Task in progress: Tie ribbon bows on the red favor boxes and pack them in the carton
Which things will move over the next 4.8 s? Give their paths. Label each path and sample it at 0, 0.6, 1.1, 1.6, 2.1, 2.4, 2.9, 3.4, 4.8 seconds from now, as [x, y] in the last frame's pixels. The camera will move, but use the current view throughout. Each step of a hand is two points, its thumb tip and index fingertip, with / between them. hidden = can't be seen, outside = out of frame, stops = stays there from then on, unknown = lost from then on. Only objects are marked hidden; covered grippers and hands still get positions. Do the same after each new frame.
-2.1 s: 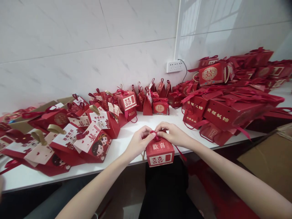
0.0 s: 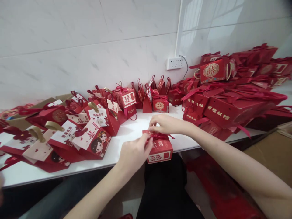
red favor box with ribbon bow and gold rope handles: [159, 147] [160, 148] [157, 146] [154, 144] [153, 144] [154, 145] [154, 145] [153, 145] [150, 146]
left hand: [150, 139]/[150, 140] [152, 148]/[154, 146] [148, 142]/[147, 147] [146, 140]/[147, 146] [141, 138]/[143, 144] [140, 138]/[142, 144] [140, 137]/[141, 143] [142, 137]/[143, 141] [146, 133]/[145, 139]
right hand: [149, 129]/[151, 132] [147, 139]/[146, 142] [158, 127]/[166, 137] [157, 134]/[164, 143] [158, 133]/[161, 139] [160, 132]/[163, 139] [165, 132]/[167, 139] [161, 129]/[162, 133] [150, 138]/[150, 139]

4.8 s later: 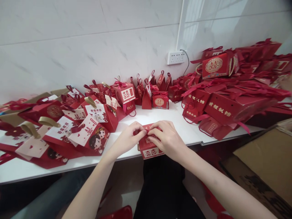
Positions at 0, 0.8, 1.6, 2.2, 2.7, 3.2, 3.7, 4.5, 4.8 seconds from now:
left hand: [145, 130]/[145, 136] [145, 129]/[143, 136] [145, 131]/[144, 133] [146, 132]/[145, 130] [145, 132]/[147, 132] [146, 135]/[145, 134] [144, 135]/[142, 136] [141, 136]/[138, 143] [140, 138]/[138, 144]
right hand: [149, 135]/[149, 136] [149, 133]/[151, 136] [153, 131]/[154, 135] [153, 131]/[154, 133] [165, 129]/[166, 131] [157, 132]/[161, 136] [156, 130]/[161, 136] [157, 130]/[161, 137] [160, 132]/[165, 139]

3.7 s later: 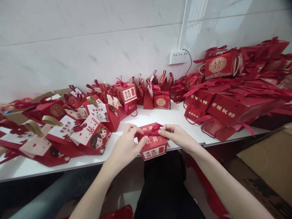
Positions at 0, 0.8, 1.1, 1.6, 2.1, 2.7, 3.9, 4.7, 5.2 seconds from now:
left hand: [145, 136]/[143, 136] [142, 136]/[139, 143] [141, 138]/[140, 144] [141, 137]/[139, 144] [144, 136]/[141, 137] [139, 141]/[151, 135] [143, 141]/[152, 134] [139, 135]/[141, 126] [139, 138]/[139, 137]
right hand: [157, 131]/[163, 136] [158, 130]/[163, 137] [161, 133]/[167, 139] [163, 135]/[167, 137] [161, 134]/[161, 135] [138, 127]/[142, 129] [152, 119]/[156, 128] [162, 114]/[161, 118] [158, 133]/[165, 140]

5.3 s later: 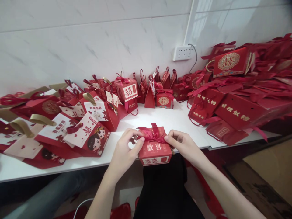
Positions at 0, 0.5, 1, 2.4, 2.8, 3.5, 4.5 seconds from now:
left hand: [141, 138]/[142, 138] [142, 139]/[143, 139] [147, 135]/[148, 134] [144, 136]/[143, 140] [144, 136]/[139, 146] [143, 139]/[138, 148] [144, 140]/[140, 143]
right hand: [163, 136]/[169, 142] [152, 138]/[149, 137] [155, 131]/[154, 135] [173, 127]/[171, 129] [166, 134]/[173, 146] [168, 133]/[172, 143] [149, 127]/[154, 130]

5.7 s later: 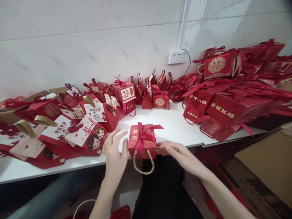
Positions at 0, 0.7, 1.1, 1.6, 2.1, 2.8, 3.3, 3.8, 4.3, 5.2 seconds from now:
red favor box with ribbon bow and gold rope handles: [142, 141] [146, 138] [147, 138] [147, 137] [147, 137] [147, 137] [146, 137] [147, 139] [180, 152] [246, 161]
left hand: [125, 140]/[128, 134] [137, 130]/[140, 124] [143, 128]/[142, 124] [147, 129]/[142, 124] [137, 127]/[135, 121] [135, 131]/[132, 139] [127, 136]/[130, 140] [135, 131]/[133, 135] [181, 162]/[186, 163] [180, 139]/[175, 148]
right hand: [165, 144]/[158, 151] [159, 133]/[159, 147] [155, 140]/[156, 150] [163, 146]/[163, 148] [172, 138]/[172, 141] [152, 123]/[158, 130] [163, 141]/[155, 119] [156, 154]/[155, 120] [181, 170]/[201, 133] [257, 190]/outside

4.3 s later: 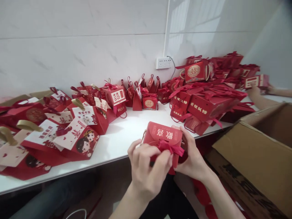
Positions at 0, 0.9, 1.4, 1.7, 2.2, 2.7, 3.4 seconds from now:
red favor box with ribbon bow and gold rope handles: [164, 145] [214, 147] outside outside outside outside hidden
left hand: [164, 152]/[167, 152] [164, 134]/[161, 143] [202, 151]/[192, 157] [206, 153]/[196, 159] [211, 154]/[200, 160] outside/[273, 168] outside
right hand: [167, 162]/[180, 127] [220, 167]/[247, 134] outside outside outside unknown

